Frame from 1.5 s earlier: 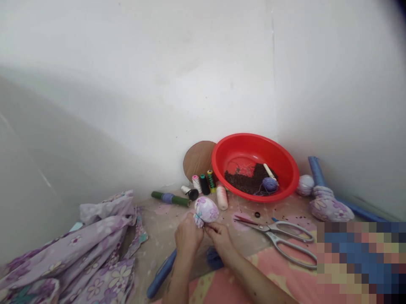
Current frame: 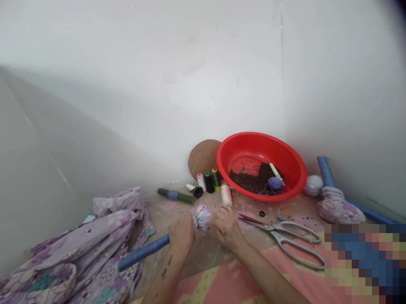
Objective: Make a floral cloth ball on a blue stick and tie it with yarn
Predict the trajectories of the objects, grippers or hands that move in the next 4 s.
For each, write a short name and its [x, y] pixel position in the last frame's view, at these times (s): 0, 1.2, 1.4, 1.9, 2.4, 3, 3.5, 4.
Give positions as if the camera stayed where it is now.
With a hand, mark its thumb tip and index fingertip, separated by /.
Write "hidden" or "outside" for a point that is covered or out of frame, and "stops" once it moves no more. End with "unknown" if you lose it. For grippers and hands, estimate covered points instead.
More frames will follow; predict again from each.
floral cloth ball on blue stick: [202, 217] [221, 241] [225, 244] [230, 246] [220, 217] [211, 209] [227, 223] [218, 214]
left hand: [186, 225]/[190, 223] [200, 236]/[206, 231] [203, 239]/[208, 234] [213, 246]/[217, 233] [210, 233]/[213, 221] [211, 231]/[210, 215] [220, 246]/[223, 231] [216, 235]/[216, 220]
right hand: [213, 223]/[210, 228] [213, 220]/[218, 228] [216, 222]/[224, 232] [221, 226]/[223, 230] unknown

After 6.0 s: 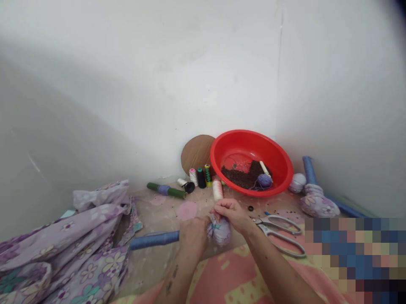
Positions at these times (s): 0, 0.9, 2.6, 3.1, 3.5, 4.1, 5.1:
floral cloth ball on blue stick: [218, 231] [234, 244] [206, 203] [201, 206] [211, 210] [206, 207] [198, 203]
left hand: [202, 229]/[207, 226] [215, 238]/[220, 233] [205, 222]/[203, 208] [193, 221]/[194, 209] [202, 226]/[201, 214] [200, 224]/[201, 210] [193, 224]/[196, 208]
right hand: [216, 209]/[218, 218] [221, 210]/[223, 215] [209, 209]/[205, 208] [215, 203]/[215, 196] [210, 218]/[210, 196] [216, 202]/[206, 201] [201, 227]/[195, 231]

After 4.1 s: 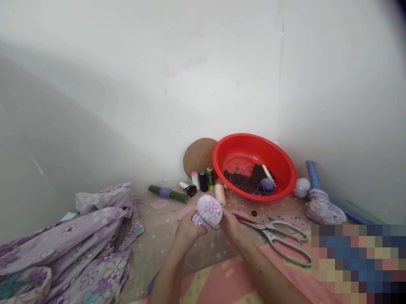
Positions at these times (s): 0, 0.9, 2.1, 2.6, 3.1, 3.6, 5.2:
floral cloth ball on blue stick: [209, 211] [201, 207] hidden [211, 215] [210, 214] [207, 218] [217, 215]
right hand: [219, 206]/[209, 205] [204, 233]/[198, 236] [208, 238]/[205, 243] [203, 229]/[205, 241] [205, 227]/[206, 239] [206, 236]/[205, 243] [214, 212]/[211, 208]

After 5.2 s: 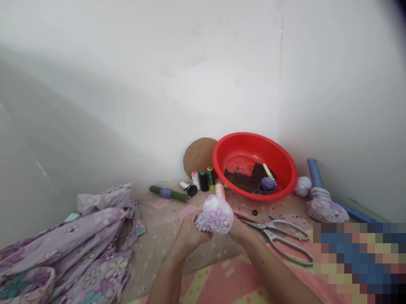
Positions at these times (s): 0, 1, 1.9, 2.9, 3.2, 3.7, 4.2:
floral cloth ball on blue stick: [216, 215] [207, 205] [195, 202] [194, 201] [193, 202] [198, 207] [201, 211]
left hand: [209, 234]/[211, 222] [204, 229]/[204, 219] [197, 222]/[194, 219] [194, 222]/[191, 220] [193, 222]/[191, 219] [190, 227]/[191, 223] [191, 226]/[191, 223]
right hand: [214, 212]/[211, 208] [218, 210]/[223, 220] [217, 210]/[218, 217] [215, 213]/[214, 223] [215, 213]/[214, 224] [209, 220]/[208, 232] [200, 231]/[204, 244]

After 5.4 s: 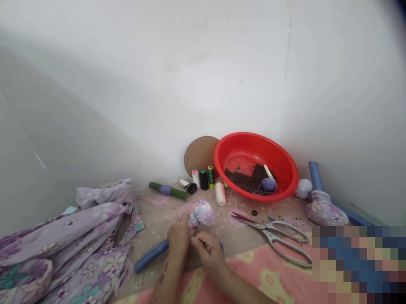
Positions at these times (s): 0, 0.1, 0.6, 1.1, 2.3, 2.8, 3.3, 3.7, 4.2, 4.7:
floral cloth ball on blue stick: [202, 214] [203, 214] [201, 212] [202, 214] [226, 255] [211, 222] [230, 242] [244, 257] [247, 262] [250, 265]
left hand: [192, 225]/[189, 220] [194, 225]/[190, 220] [192, 222]/[188, 220] [188, 221]/[189, 221] [204, 248]/[204, 239] [203, 237]/[205, 226] [218, 249]/[218, 244] [227, 261]/[228, 255] [229, 270]/[235, 256] [230, 273]/[237, 255]
right hand: [193, 238]/[196, 252] [193, 239]/[195, 253] [192, 240]/[193, 252] [196, 233]/[196, 246] [212, 220]/[213, 227] unknown

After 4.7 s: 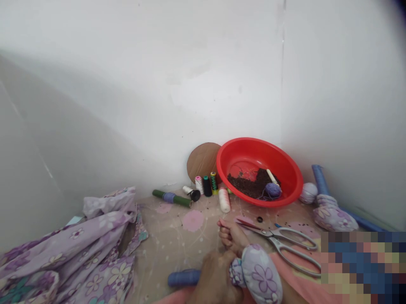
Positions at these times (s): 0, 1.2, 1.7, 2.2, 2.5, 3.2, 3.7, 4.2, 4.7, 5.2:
floral cloth ball on blue stick: [259, 274] [228, 232] [212, 218] [215, 216] [218, 217] [217, 216] [215, 214] [214, 215] [214, 216] [209, 213]
left hand: [238, 284]/[245, 264] [223, 253]/[226, 238] [206, 243]/[211, 232] [209, 239]/[210, 222] [212, 240]/[207, 214] [218, 241]/[210, 220] [212, 242]/[212, 228] [212, 232]/[212, 230] [217, 244]/[212, 229] [207, 240]/[208, 227]

